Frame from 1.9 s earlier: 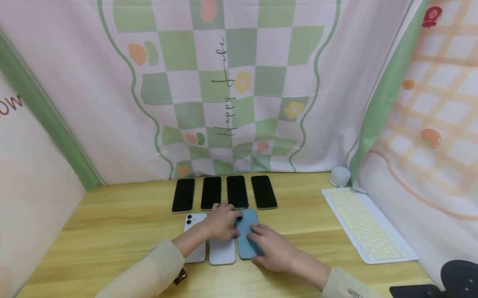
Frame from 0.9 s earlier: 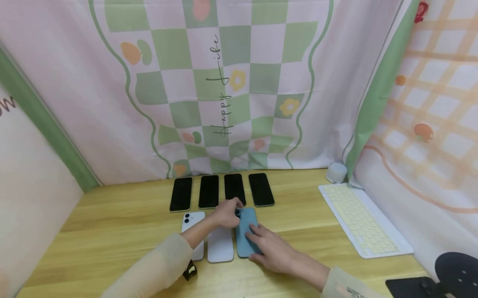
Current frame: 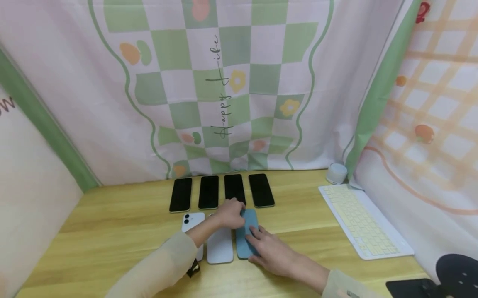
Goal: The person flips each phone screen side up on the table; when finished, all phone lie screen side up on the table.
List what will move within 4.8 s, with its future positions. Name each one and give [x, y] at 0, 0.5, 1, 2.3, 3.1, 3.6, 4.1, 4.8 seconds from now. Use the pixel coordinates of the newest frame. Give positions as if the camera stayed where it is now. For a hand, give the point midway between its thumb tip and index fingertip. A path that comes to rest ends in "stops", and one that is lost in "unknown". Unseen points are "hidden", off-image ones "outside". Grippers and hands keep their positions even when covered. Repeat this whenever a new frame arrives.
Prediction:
blue smartphone: [247, 233] [248, 234] [247, 235] [246, 230] [247, 233] [253, 232] [256, 231] [257, 235]
left hand: [252, 214] [253, 217] [254, 215] [249, 210] [254, 206] [269, 206] [266, 214] [266, 234]
right hand: [257, 248] [257, 248] [258, 249] [256, 239] [263, 228] [266, 225] [273, 229] [274, 228]

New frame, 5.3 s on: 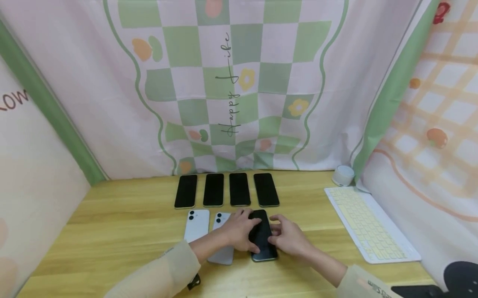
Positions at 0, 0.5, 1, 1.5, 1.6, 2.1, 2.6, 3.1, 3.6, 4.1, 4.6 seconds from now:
left hand: [271, 235] [246, 226] [239, 226] [238, 226] [238, 226] [236, 220] [231, 213] [232, 213] [231, 216] [230, 213] [228, 209]
right hand: [279, 228] [258, 227] [240, 242] [236, 252] [236, 252] [235, 251] [236, 251] [236, 251] [236, 250] [236, 241] [238, 233]

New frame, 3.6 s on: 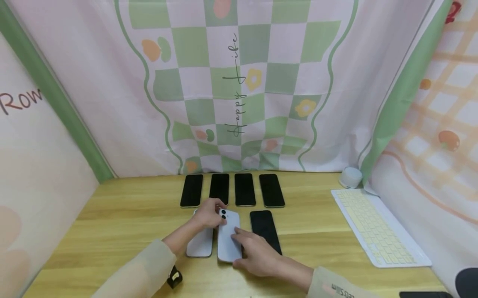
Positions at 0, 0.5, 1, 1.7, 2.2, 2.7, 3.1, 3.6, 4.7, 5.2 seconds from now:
left hand: [236, 216] [235, 213] [233, 209] [253, 207] [248, 220] [245, 235] [246, 235] [246, 235] [214, 223] [213, 224]
right hand: [241, 250] [241, 241] [243, 233] [249, 227] [254, 229] [251, 232] [249, 233] [248, 231] [212, 241] [213, 246]

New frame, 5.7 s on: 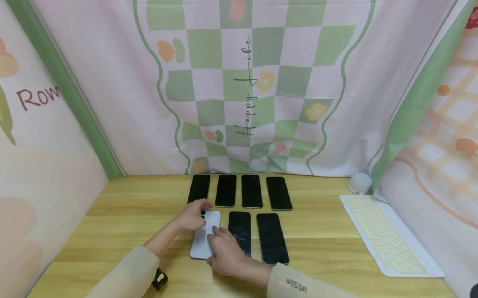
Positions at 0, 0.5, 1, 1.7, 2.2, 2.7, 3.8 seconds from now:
left hand: [217, 215] [217, 213] [214, 214] [209, 212] [212, 211] [223, 210] [227, 221]
right hand: [218, 251] [217, 250] [217, 249] [216, 240] [222, 235] [223, 232] [227, 231]

